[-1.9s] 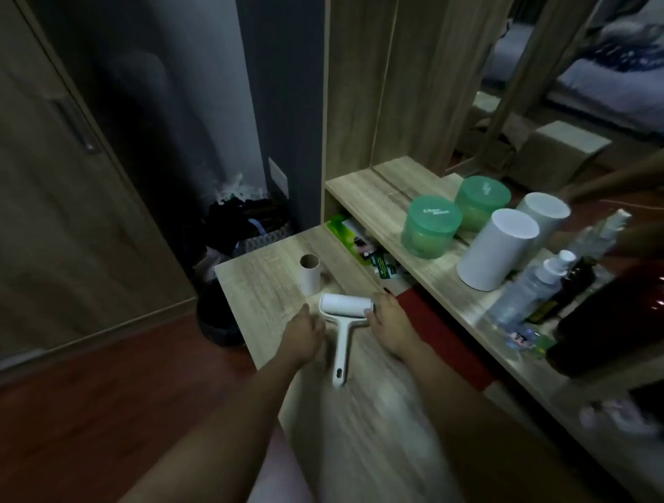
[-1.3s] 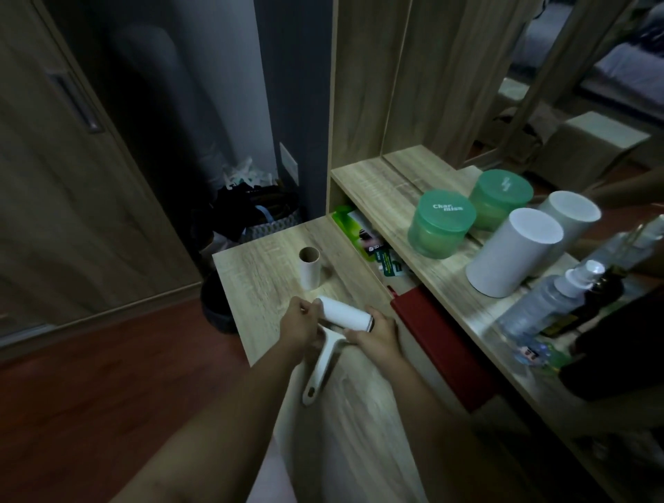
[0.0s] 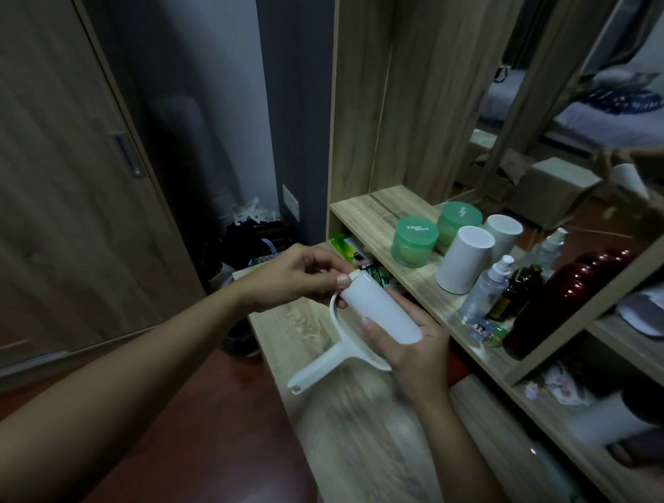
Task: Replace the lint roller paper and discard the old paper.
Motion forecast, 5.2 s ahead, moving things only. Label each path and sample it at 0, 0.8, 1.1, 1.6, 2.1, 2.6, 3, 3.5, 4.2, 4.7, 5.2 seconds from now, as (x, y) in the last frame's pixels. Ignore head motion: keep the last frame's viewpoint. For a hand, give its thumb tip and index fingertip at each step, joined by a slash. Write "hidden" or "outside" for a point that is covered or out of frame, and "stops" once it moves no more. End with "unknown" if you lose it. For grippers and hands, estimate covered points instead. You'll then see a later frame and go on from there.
white lint roller handle: (343, 349) (307, 313) (310, 308) (311, 311) (310, 323) (320, 335) (328, 343) (336, 346) (349, 375) (377, 398) (377, 397)
white lint paper roll: (380, 308) (353, 274) (360, 266) (362, 270) (359, 277) (367, 285) (369, 296) (361, 288) (354, 310) stops
round white end cap: hidden hidden hidden hidden hidden hidden hidden (395, 312) (382, 313) stops
round white end cap: (351, 280) hidden hidden hidden hidden (335, 258) (345, 263) (329, 266) (323, 305) stops
left hand: (346, 280)/(357, 275) (325, 243)/(327, 239) (331, 230)/(334, 233) (325, 231)/(341, 231) (320, 239)/(330, 246) (354, 260)/(332, 264) (349, 260)/(360, 247) (339, 266)/(347, 256) (324, 296)/(327, 296) (329, 300)/(330, 302) (331, 296)/(333, 299)
right hand: (361, 323)/(381, 291) (333, 284)/(355, 256) (333, 279)/(360, 249) (340, 283)/(359, 254) (336, 287)/(356, 260) (343, 293)/(363, 268) (371, 319)/(370, 276) (368, 306)/(383, 290) (377, 326)/(388, 303) (400, 359)/(393, 352) (403, 363)/(402, 360)

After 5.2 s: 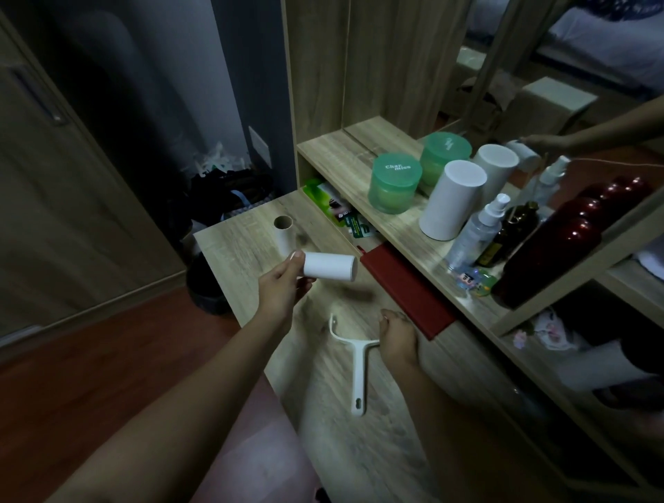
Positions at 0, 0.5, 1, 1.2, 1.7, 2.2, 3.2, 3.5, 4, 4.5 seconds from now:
white lint paper roll: (329, 267) (326, 267) (314, 273) (305, 270) (285, 272) (287, 265) (344, 254) (353, 259) (353, 260) (341, 251)
round white end cap: (355, 269) (352, 269) (339, 275) (342, 269) (334, 291) stops
round white end cap: (293, 265) (294, 263) (282, 268) (271, 264) (250, 263) (249, 258) (291, 281) (303, 287) stops
left hand: (301, 255)/(304, 258) (298, 257)/(301, 256) (285, 261)/(288, 262) (275, 260)/(277, 261) (254, 259)/(259, 260) (253, 252)/(256, 252) (295, 248)/(296, 247) (310, 294)/(302, 281) (313, 300)/(310, 278) (299, 271)/(301, 252)
right hand: (386, 317)/(385, 313) (343, 285)/(350, 261) (336, 290)/(340, 269) (337, 288)/(345, 267) (331, 303)/(335, 282) (323, 272)/(327, 261) (349, 272)/(355, 256) (356, 270)/(363, 253) (357, 268)/(364, 253) (341, 255)/(351, 245)

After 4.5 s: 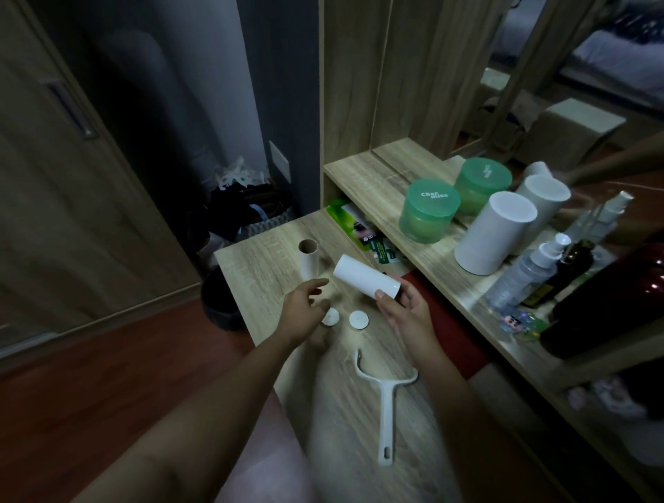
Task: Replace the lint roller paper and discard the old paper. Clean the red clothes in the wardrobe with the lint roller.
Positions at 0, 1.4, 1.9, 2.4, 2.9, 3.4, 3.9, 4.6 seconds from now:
white lint paper roll: (367, 278) (243, 305) (242, 312) (242, 303) stops
left hand: (326, 301)/(327, 280) (202, 296)/(202, 294) unknown
right hand: (375, 291)/(384, 277) (216, 300)/(231, 293) (221, 305)/(234, 294) (172, 263)/(203, 264) (134, 226)/(159, 214) (282, 306)/(296, 283) (335, 275)/(338, 247) (317, 263)/(309, 243)

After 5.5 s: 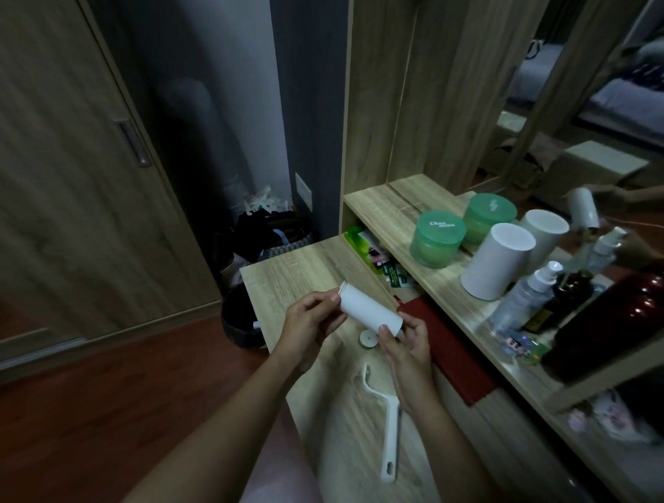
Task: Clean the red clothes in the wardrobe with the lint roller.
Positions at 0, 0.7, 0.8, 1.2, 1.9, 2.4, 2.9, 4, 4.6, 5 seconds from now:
white lint paper roll: (370, 310) (355, 297) (348, 296) (335, 295) (344, 296) (353, 297) (352, 296) (367, 304) (364, 319) (363, 317)
round white end cap: (368, 338) (368, 338) (368, 338) (365, 341) (375, 300) (385, 300) (385, 297) (386, 279) (376, 289) (371, 285)
round white end cap: (341, 294) (325, 290) (319, 288) (307, 288) (314, 289) (321, 292) (321, 291) hidden (353, 354) (357, 353)
left hand: (338, 298)/(343, 298) (335, 288)/(330, 292) (327, 288)/(322, 291) (314, 286)/(310, 290) (324, 288)/(317, 293) (332, 288)/(325, 295) (332, 286)/(325, 294) (371, 319)/(365, 300) (374, 338)/(369, 307) (375, 339)/(366, 276)
right hand: (380, 326)/(395, 316) (377, 323)/(392, 296) (375, 329)/(379, 304) (361, 343)/(369, 333) (370, 314)/(380, 287) (382, 310)/(386, 290) (384, 304)/(384, 286) (390, 298)/(388, 277) (383, 310)/(385, 293) (378, 308)/(379, 285)

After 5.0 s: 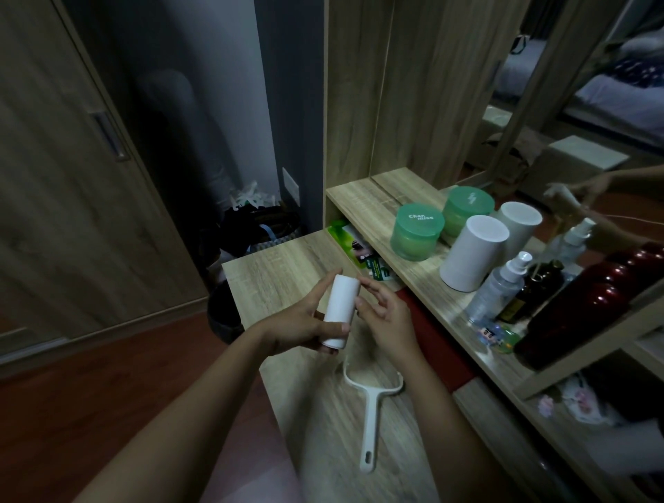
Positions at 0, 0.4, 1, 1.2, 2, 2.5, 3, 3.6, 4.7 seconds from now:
white lint roller handle: (372, 401) (372, 401) (363, 385) (353, 364) (358, 331) (357, 331) (356, 330) (358, 337) (349, 343)
white lint paper roll: (340, 309) (336, 299) (317, 299) (313, 310) (324, 301) (318, 300) (317, 299) (317, 304) (315, 316)
round white end cap: (348, 278) (337, 266) (312, 269) (311, 279) (328, 268) (325, 266) (323, 266) (324, 270) (329, 284)
round white end cap: (333, 345) (336, 333) (322, 331) (317, 340) (316, 336) (312, 335) (313, 339) hidden hidden
left hand: (351, 331)/(342, 268) (350, 317)/(332, 261) (332, 314)/(307, 267) (331, 320)/(305, 278) (335, 315)/(323, 266) (333, 313)/(323, 261) (330, 315)/(326, 260) (340, 318)/(325, 264) (331, 303)/(325, 274)
right hand: (354, 300)/(355, 277) (389, 357)/(408, 360) (364, 362)/(365, 370) (350, 342)/(350, 355) (354, 309)/(353, 314) (352, 306)/(354, 313) (352, 305)/(356, 314) (361, 295)/(359, 307) (355, 294)/(348, 301)

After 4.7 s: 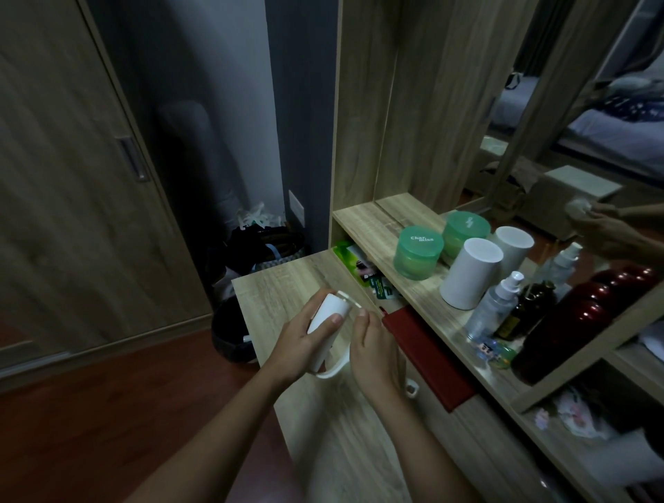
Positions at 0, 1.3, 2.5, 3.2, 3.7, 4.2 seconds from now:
white lint roller handle: (356, 353) (353, 342) (366, 314) (268, 303) (132, 211) (150, 149)
white lint paper roll: (325, 328) (328, 312) (335, 277) (238, 263) (112, 180) (138, 125)
round white end cap: (338, 298) (344, 286) (368, 253) (268, 242) (140, 165) (157, 117)
round white end cap: hidden hidden (302, 300) (156, 231) (79, 195) (116, 134)
wooden sliding wardrobe door: (81, 197) (81, 197) (81, 197) (81, 197) (81, 197) outside
left hand: (340, 315)/(334, 289) (341, 302)/(338, 272) (293, 243)/(288, 224) (233, 256)/(236, 247) (52, 169)/(61, 172) (112, 167)/(116, 162)
right hand: (362, 307)/(354, 314) (358, 301)/(345, 321) (379, 308)/(358, 341) (279, 296)/(263, 333) (140, 204)/(126, 231) (156, 145)/(144, 163)

